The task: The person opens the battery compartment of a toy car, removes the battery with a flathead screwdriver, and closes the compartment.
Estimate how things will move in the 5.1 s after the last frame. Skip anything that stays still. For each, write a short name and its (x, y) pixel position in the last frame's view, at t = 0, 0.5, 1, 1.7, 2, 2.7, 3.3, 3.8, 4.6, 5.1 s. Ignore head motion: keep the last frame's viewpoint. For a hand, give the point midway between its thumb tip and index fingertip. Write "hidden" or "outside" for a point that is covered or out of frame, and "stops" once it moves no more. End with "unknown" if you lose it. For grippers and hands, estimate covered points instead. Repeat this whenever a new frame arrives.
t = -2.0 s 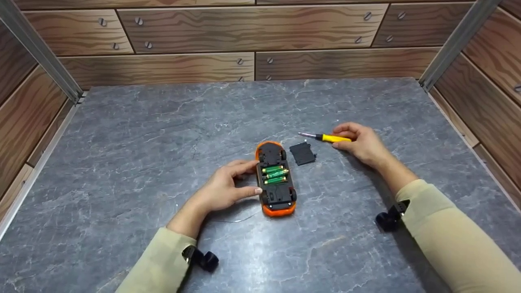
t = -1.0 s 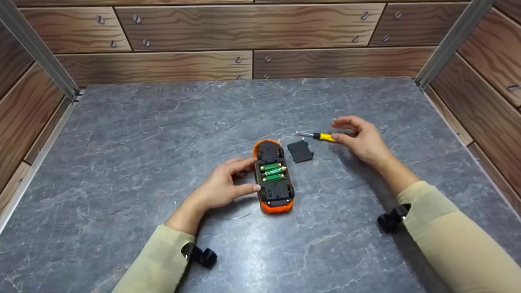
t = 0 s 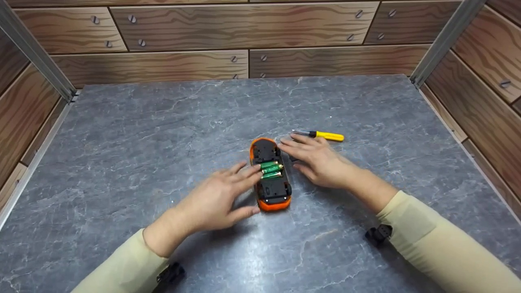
left hand: (269, 193) (271, 209) (263, 208) (254, 193) (255, 186) (258, 176) stops
right hand: (293, 160) (291, 163) (292, 164) (302, 176) (304, 183) (304, 191) (294, 171) (285, 165) (282, 172) (281, 171)

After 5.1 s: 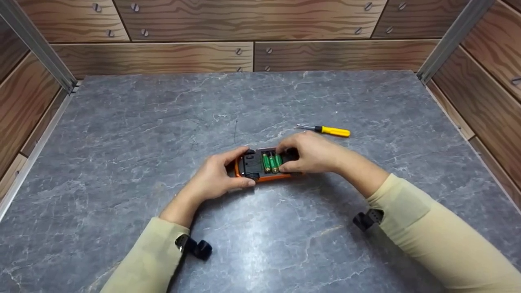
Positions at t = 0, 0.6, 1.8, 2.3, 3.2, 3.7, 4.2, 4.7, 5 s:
green AA battery: (278, 161) (280, 163) (286, 151) (320, 139) (329, 150) stops
right hand: (286, 166) (287, 169) (292, 158) (325, 145) (335, 156) stops

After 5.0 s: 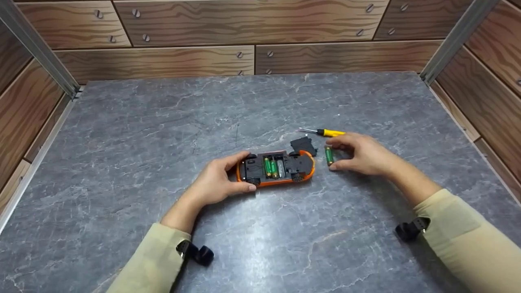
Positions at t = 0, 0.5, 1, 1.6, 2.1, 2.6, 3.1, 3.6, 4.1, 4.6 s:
green AA battery: (274, 168) (274, 168) (274, 168) (274, 168) (275, 167) (275, 168) (275, 168) (277, 167) (293, 149) (324, 140)
right hand: (334, 159) (332, 145) (297, 157) (284, 171) (281, 173) (281, 173) (282, 174) (283, 172) (298, 155) (327, 146)

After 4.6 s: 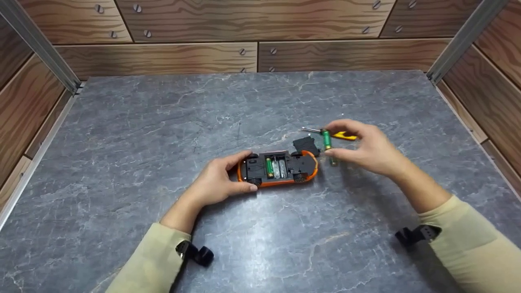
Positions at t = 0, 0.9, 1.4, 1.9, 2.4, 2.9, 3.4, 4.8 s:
green AA battery: (327, 141) (352, 151) (347, 155) (344, 156) (343, 157) (342, 157) (342, 157) hidden
right hand: (330, 146) (354, 156) (349, 161) (346, 161) (346, 161) (346, 161) (345, 161) (293, 157)

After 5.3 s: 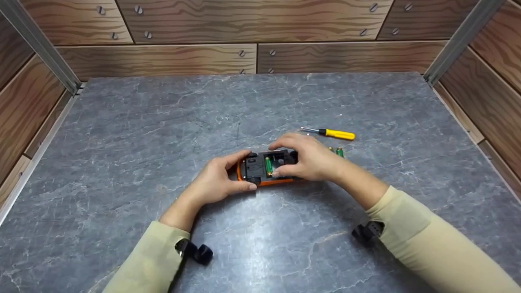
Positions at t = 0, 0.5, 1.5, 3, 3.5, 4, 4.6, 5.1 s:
green AA battery: (269, 166) (269, 165) (268, 165) (284, 153) (336, 149) (352, 151) (354, 156) (351, 156)
right hand: (279, 165) (274, 170) (274, 170) (290, 160) (340, 154) (356, 156) stops

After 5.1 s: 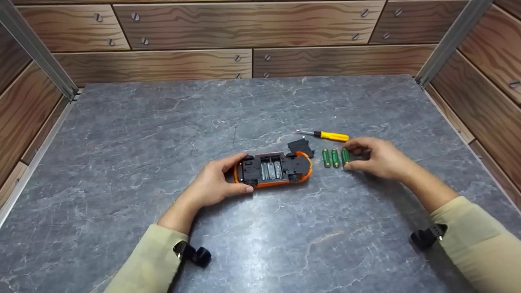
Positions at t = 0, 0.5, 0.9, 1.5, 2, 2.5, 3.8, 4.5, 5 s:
right hand: (348, 161) (347, 161) (348, 161) (347, 161) (347, 161) (330, 148) (312, 150) stops

